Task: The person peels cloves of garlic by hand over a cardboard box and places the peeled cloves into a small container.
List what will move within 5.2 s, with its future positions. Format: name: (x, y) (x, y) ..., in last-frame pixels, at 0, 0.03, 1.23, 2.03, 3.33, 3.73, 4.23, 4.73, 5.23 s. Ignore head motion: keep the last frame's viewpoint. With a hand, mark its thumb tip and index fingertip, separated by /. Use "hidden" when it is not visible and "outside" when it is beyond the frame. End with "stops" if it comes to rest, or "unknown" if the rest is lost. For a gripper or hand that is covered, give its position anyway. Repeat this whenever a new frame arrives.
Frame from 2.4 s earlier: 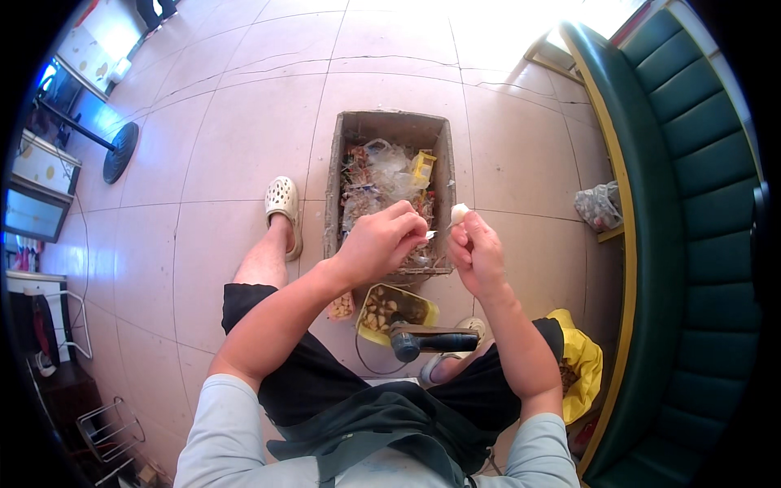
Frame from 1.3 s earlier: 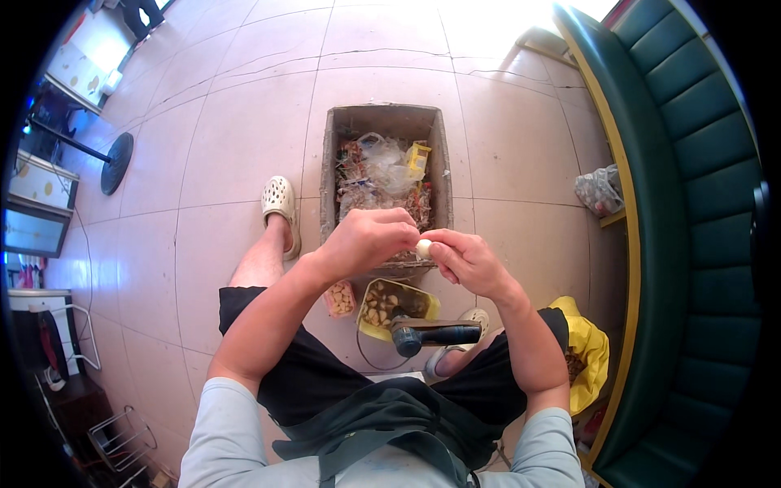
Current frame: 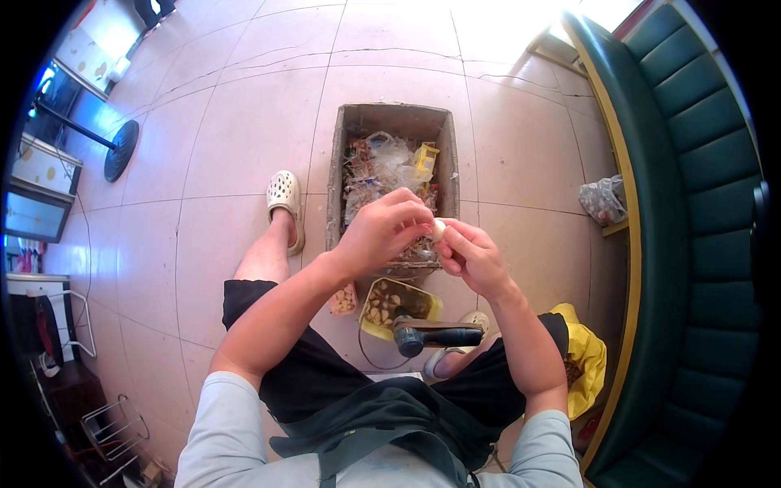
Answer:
plump garlic clove: (437, 229) (438, 229) (443, 231) (443, 236) (436, 240) (432, 248) (436, 244) (441, 228) (430, 237)
left hand: (428, 231)/(430, 222) (428, 232)/(430, 223) (429, 242)/(436, 223) (428, 248)/(433, 234) (420, 249)/(424, 240) (423, 250)/(429, 241) (416, 252)/(422, 248) (421, 245)/(422, 233) (424, 248)/(419, 244)
right hand: (448, 228)/(427, 225) (448, 228)/(427, 226) (454, 229)/(427, 217) (454, 234)/(423, 227) (440, 234)/(426, 245) (437, 241)/(427, 256) (441, 237)/(423, 244) (447, 225)/(436, 222) (432, 239)/(433, 235)

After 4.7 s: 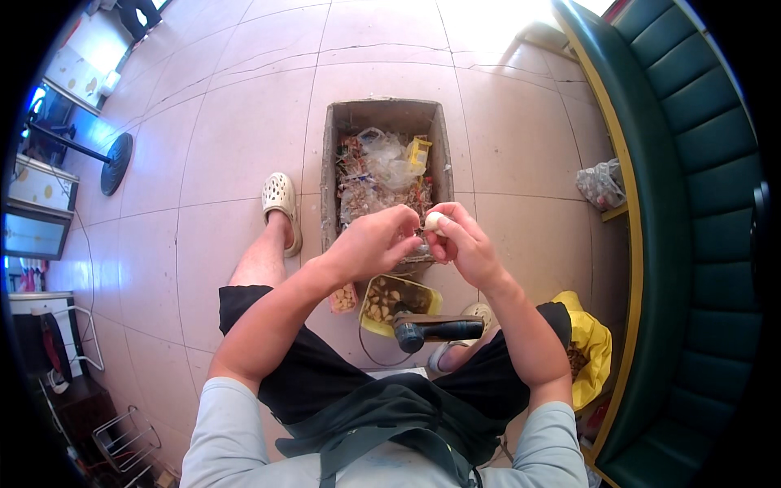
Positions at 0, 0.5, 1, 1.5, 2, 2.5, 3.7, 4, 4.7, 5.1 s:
plump garlic clove: (433, 221) (423, 230) (424, 252) (429, 238) (425, 236) (435, 222) (429, 235) stops
left hand: (414, 239)/(414, 228) (416, 242)/(412, 238) (418, 256)/(408, 268) (411, 251)/(415, 247) (413, 241)/(411, 240) (418, 241)/(415, 239) (420, 241)/(425, 232) stops
right hand: (439, 218)/(428, 216) (424, 233)/(426, 228) (427, 257)/(431, 249) (427, 240)/(434, 241) (431, 231)/(430, 236) (449, 216)/(439, 229) (442, 226)/(431, 241) (444, 228)/(434, 245) stops

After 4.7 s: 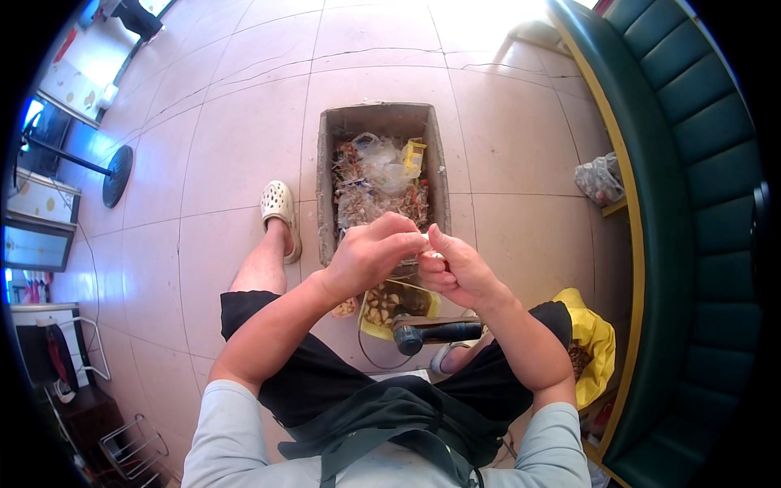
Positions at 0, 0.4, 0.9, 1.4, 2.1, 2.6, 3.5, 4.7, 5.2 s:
left hand: (411, 250)/(420, 242) (411, 249)/(416, 240) (409, 248)/(412, 241) (411, 249)/(413, 245) (401, 236)/(402, 233) (403, 237)/(412, 225) (409, 249)/(416, 235) stops
right hand: (435, 226)/(424, 248) (433, 225)/(423, 251) (430, 224)/(425, 247) (425, 227)/(424, 248) (436, 224)/(422, 237) (433, 231)/(411, 229) (429, 236)/(419, 245) stops

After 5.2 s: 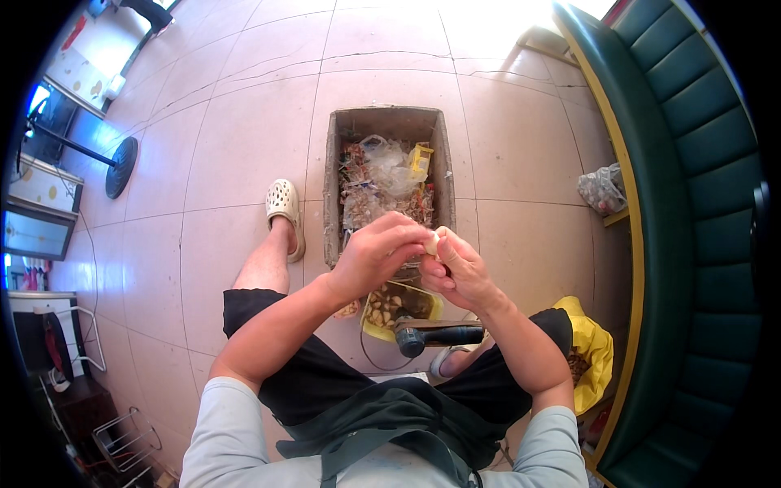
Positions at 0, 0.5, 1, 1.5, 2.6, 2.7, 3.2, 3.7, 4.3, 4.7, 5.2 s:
right hand: (446, 235)/(431, 249) (444, 235)/(432, 247) (442, 243)/(424, 221) (435, 258)/(419, 230) (431, 252)/(414, 235) (430, 252)/(414, 235) (430, 252)/(416, 238) (428, 249)/(415, 238) (441, 235)/(428, 242) (441, 238)/(423, 245) (431, 251)/(414, 239)

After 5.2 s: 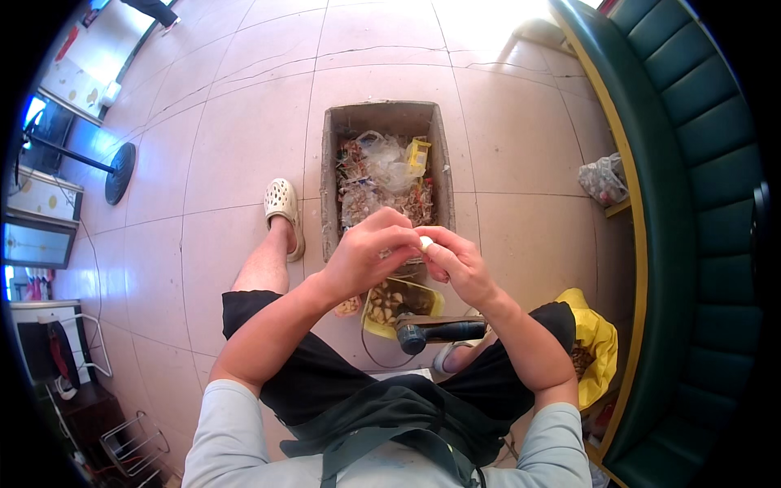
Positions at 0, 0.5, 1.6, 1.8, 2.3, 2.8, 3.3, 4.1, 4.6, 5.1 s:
slender garlic clove: (445, 253) (444, 251) hidden hidden hidden hidden hidden hidden hidden (439, 222)
left hand: (414, 252)/(417, 242) (412, 248)/(411, 241) (400, 214)/(403, 204) (395, 219)/(400, 198) (374, 210)/(395, 184) (373, 209)/(395, 185) (377, 205)/(396, 183) (403, 208)/(407, 199) (402, 216)/(408, 210) (410, 214)/(409, 208)
right hand: (429, 246)/(411, 235) (442, 233)/(416, 228) (349, 305)/(349, 293) (366, 283)/(365, 269) (421, 236)/(408, 200) (414, 227)/(408, 198) (419, 228)/(413, 201) (427, 222)/(415, 205) (432, 217)/(417, 204) (441, 211)/(423, 197)

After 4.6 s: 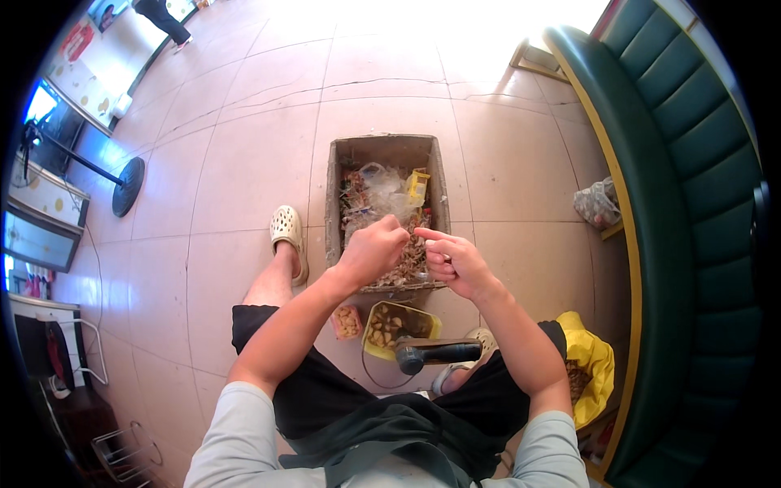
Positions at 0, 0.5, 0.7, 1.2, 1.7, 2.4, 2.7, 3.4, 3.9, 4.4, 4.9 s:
slender garlic clove: hidden (436, 249) (431, 246) (421, 239) (411, 231) (419, 242) (420, 250) (443, 228) (430, 238) (426, 246) (435, 230)
left hand: (402, 244)/(407, 238) (409, 242)/(408, 236) (421, 253)/(424, 240) (411, 240)/(410, 227) (410, 241)/(403, 227) (411, 245)/(411, 238) (411, 251)/(411, 246) (403, 239)/(400, 234) (415, 242)/(415, 235) stops
right hand: (429, 244)/(416, 232) (437, 239)/(421, 226) (433, 244)/(416, 225) (428, 241)/(423, 219) (416, 248)/(415, 228) (421, 254)/(423, 242) (423, 262)/(422, 246) (447, 233)/(441, 218) (440, 238)/(429, 231) (435, 243)/(422, 239) (446, 230)/(438, 222)

